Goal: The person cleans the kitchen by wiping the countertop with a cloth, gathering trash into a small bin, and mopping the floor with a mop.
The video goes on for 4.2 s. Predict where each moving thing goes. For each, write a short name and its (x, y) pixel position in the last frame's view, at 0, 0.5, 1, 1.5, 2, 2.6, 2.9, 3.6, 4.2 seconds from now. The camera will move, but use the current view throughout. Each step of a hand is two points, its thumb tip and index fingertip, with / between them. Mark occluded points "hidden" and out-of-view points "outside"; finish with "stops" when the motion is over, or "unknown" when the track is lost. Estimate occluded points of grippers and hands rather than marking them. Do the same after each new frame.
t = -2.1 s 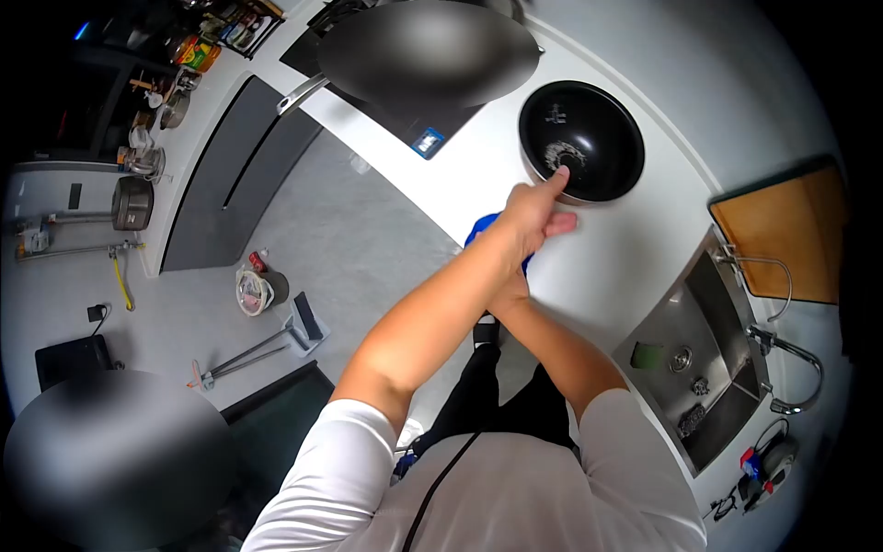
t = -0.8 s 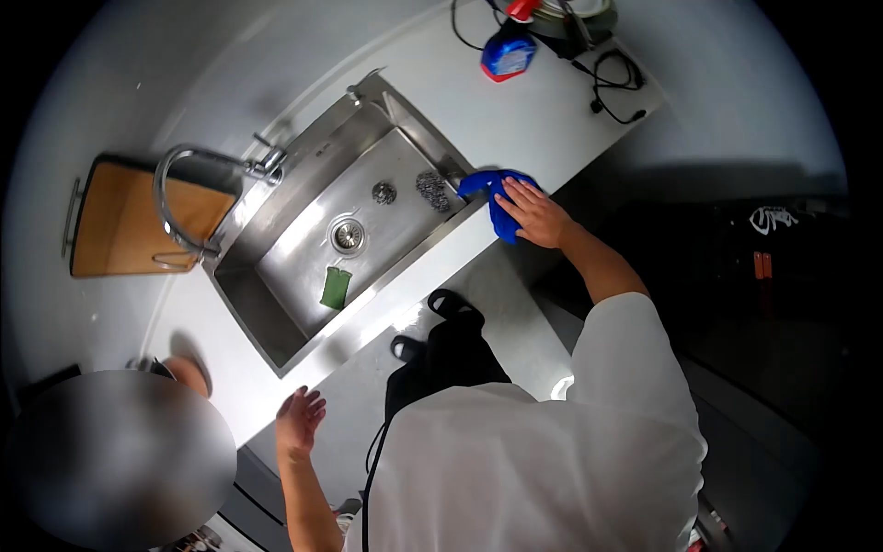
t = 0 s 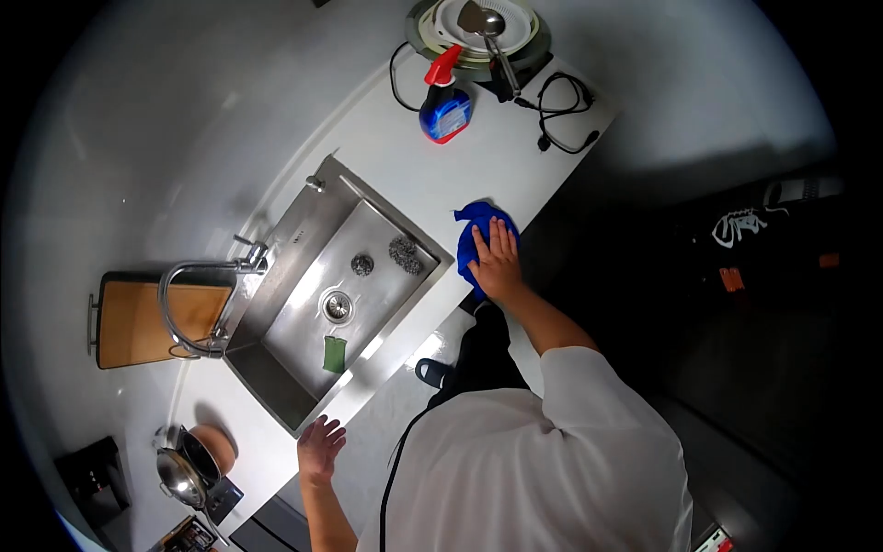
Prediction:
blue cleaning cloth: (483, 241) (479, 174) (479, 174) (479, 174) (479, 174) hidden hidden hidden hidden
black power cord: (563, 108) (563, 108) (562, 104) (466, 203) (316, 429) outside outside outside outside
left hand: (319, 421)/(327, 418) (378, 307)/(375, 307) (393, 287)/(390, 292) (430, 262)/(407, 239) (308, 449)/(301, 445) outside outside outside outside
right hand: (470, 262)/(477, 225) (523, 129)/(525, 118) (544, 126)/(553, 121) (518, 195)/(511, 185) (324, 396)/(319, 402) outside outside outside outside

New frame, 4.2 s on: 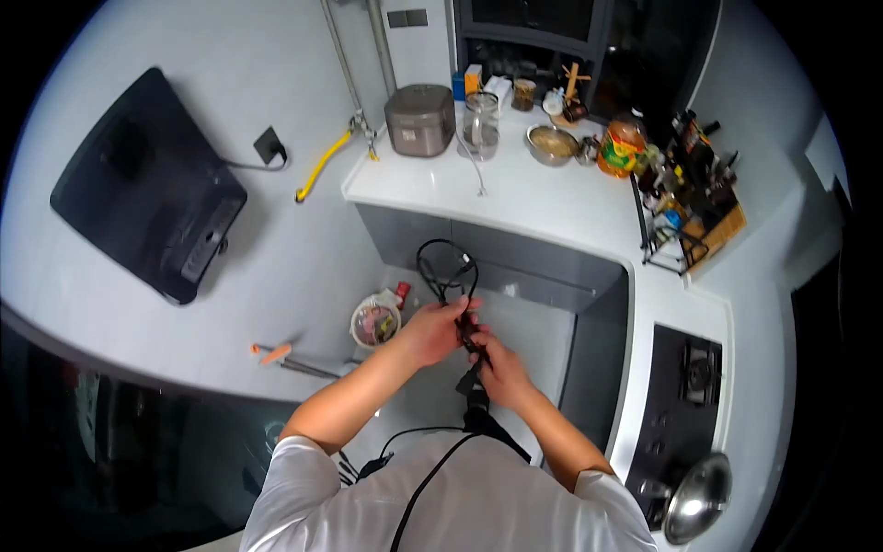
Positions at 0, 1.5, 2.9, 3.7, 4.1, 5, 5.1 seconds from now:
black power cord: (455, 293) (373, 45) (379, 125) hidden hidden hidden hidden
white and yellow empty packet: hidden hidden hidden (360, 194) (344, 269) hidden hidden
left hand: (461, 294)/(476, 302) (375, 34)/(377, 36) (376, 116)/(381, 113) (364, 189)/(354, 195) (379, 338)/(367, 350) (361, 480)/(366, 492) (366, 481)/(372, 491)
right hand: (480, 355)/(475, 333) (373, 60)/(372, 60) (426, 105)/(425, 105) (457, 179)/(454, 178) (412, 229)/(404, 228) (272, 365)/(266, 352) (275, 362)/(267, 353)

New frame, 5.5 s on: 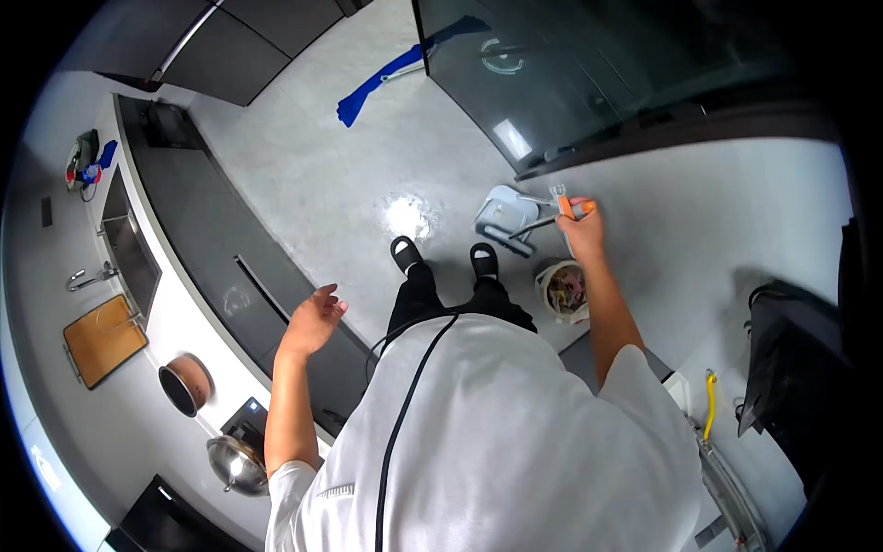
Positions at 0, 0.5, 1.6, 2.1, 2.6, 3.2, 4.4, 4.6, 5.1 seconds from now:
grey broom with orange tip: (527, 229) (435, 149) (341, 39) outside outside outside outside outside outside
light grey long-handled dustpan: (506, 214) (442, 151) (375, 80) (364, 39) (366, 5) outside outside stops
left hand: (344, 304)/(332, 288) (261, 243)/(256, 230) (202, 84)/(204, 81) outside outside outside outside stops
right hand: (560, 216)/(571, 205) (449, 118)/(464, 99) (319, 7)/outside outside outside outside outside outside outside

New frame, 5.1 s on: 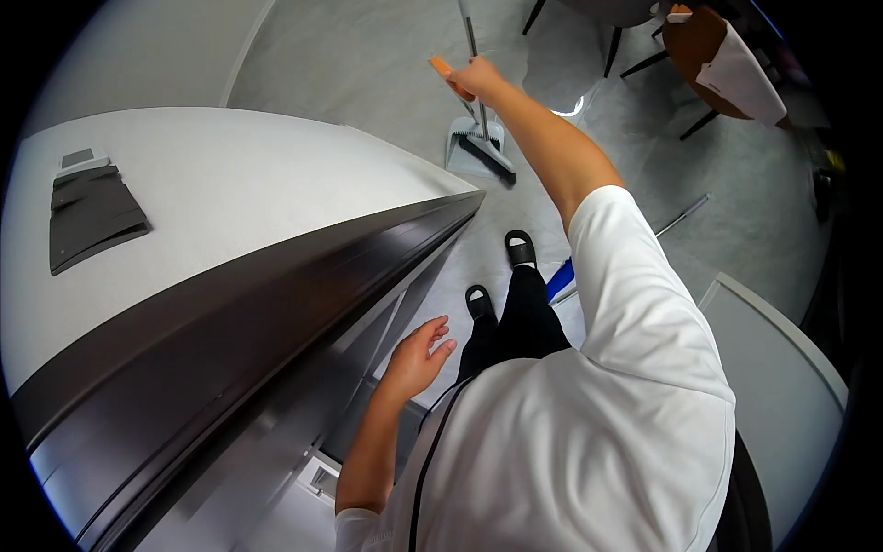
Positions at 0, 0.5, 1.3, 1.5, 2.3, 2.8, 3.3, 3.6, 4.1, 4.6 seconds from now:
grey broom with orange tip: (483, 131) (511, 134) (511, 134) (511, 134) (511, 134) (511, 134) (511, 134) (511, 134) (511, 134) hidden
mop with blue head and metal pole: (561, 286) (561, 286) (561, 286) (561, 286) (599, 270) (596, 268) (563, 350) (554, 408) (563, 477) (589, 504)
left hand: (452, 343)/(444, 319) (471, 341)/(467, 316) (544, 335)/(539, 311) (564, 314)/(563, 293) (566, 236)/(567, 225) (586, 241)/(597, 226) (637, 369)/(661, 372) outside outside (549, 546)/(576, 536)
right hand: (446, 75)/(464, 74) (535, 249)/(539, 256) (570, 325)/(577, 325) (584, 308)/(589, 310) (600, 268)/(606, 274) (598, 274)/(603, 275) (557, 347)/(559, 343) (553, 390)/(550, 384) (566, 469)/(572, 468) (592, 504)/(592, 497)

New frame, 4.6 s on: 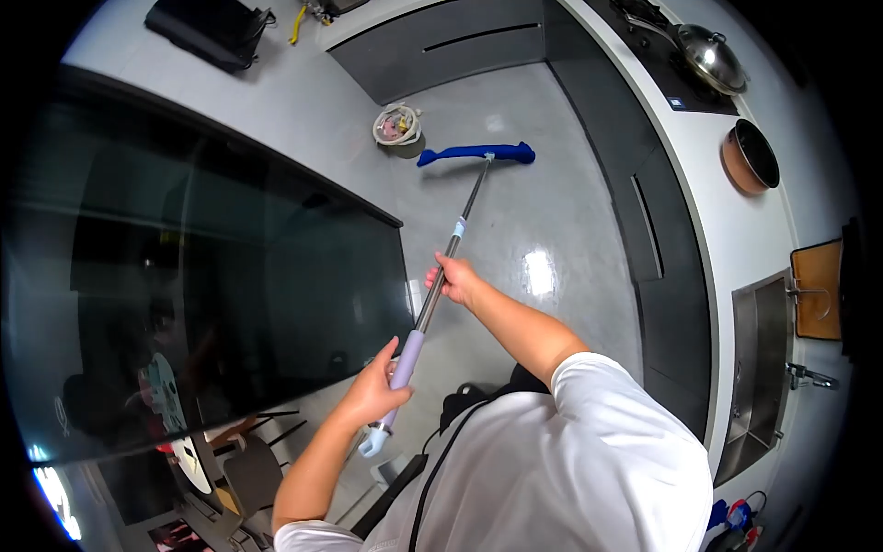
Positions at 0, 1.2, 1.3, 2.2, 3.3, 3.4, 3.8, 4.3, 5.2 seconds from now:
mop with blue head and metal pole: (461, 226) (462, 12) (468, 7) (490, 34) outside outside (498, 0) (504, 11) (466, 8)
left hand: (411, 390)/(392, 340) (458, 66)/(459, 74) (473, 47)/(476, 55) (470, 64)/(474, 77) outside outside (371, 43)/(378, 53) (382, 50)/(388, 60) (402, 117)/(402, 122)
right hand: (437, 253)/(435, 263) (467, 71)/(468, 74) (480, 60)/(481, 62) (484, 90)/(498, 85) (491, 18)/(491, 18) (501, 2)/(497, 5) outside outside (399, 106)/(399, 107)

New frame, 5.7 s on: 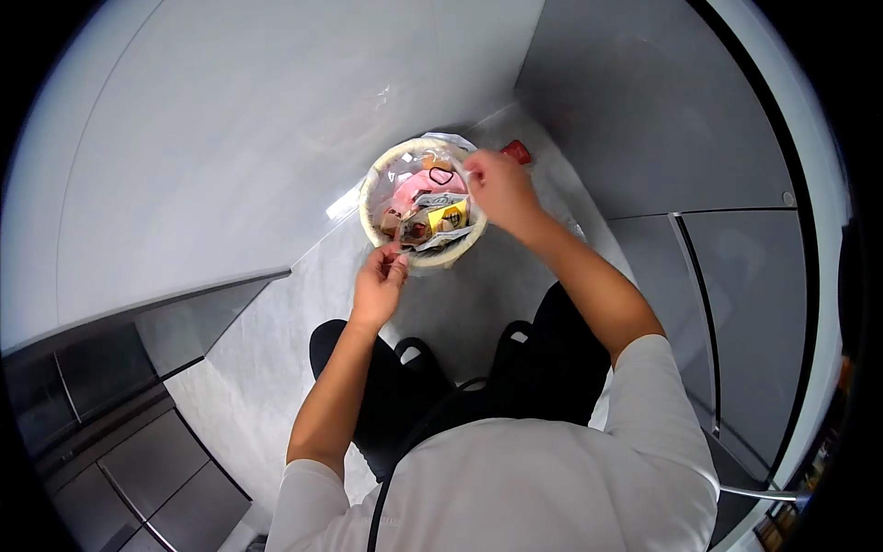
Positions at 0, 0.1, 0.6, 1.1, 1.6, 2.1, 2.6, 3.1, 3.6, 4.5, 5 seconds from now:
white and yellow empty packet: (461, 168) (436, 176) (439, 182) (439, 182) (439, 182) (439, 182) (439, 182) hidden hidden hidden hidden
red sauce bottle with yellow cap: (513, 153) (513, 153) (513, 153) (498, 172) (522, 139) (408, 183) (411, 195) (426, 195) stops
small white garlic-like lump: (520, 193) (520, 193) (520, 193) (520, 193) (520, 193) (520, 193) (520, 193) (520, 193) (509, 162) hidden hidden
left hand: (403, 258)/(400, 246) (396, 255)/(394, 244) (380, 257)/(375, 248) (369, 286)/(363, 280) (395, 249)/(387, 236) (418, 227)/(412, 197) (417, 224)/(420, 205) (407, 238)/(413, 216) (386, 237)/(380, 216) (384, 235)/(380, 240) (382, 233)/(380, 236)
right hand: (474, 177)/(468, 169) (448, 210)/(439, 201) (534, 166)/(531, 154) (499, 163)/(495, 154) (522, 165)/(539, 146) (428, 221)/(436, 193) (442, 208)/(431, 178) (531, 181)/(526, 165) (505, 174)/(509, 151) (481, 202)/(484, 202) (483, 206)/(483, 206)

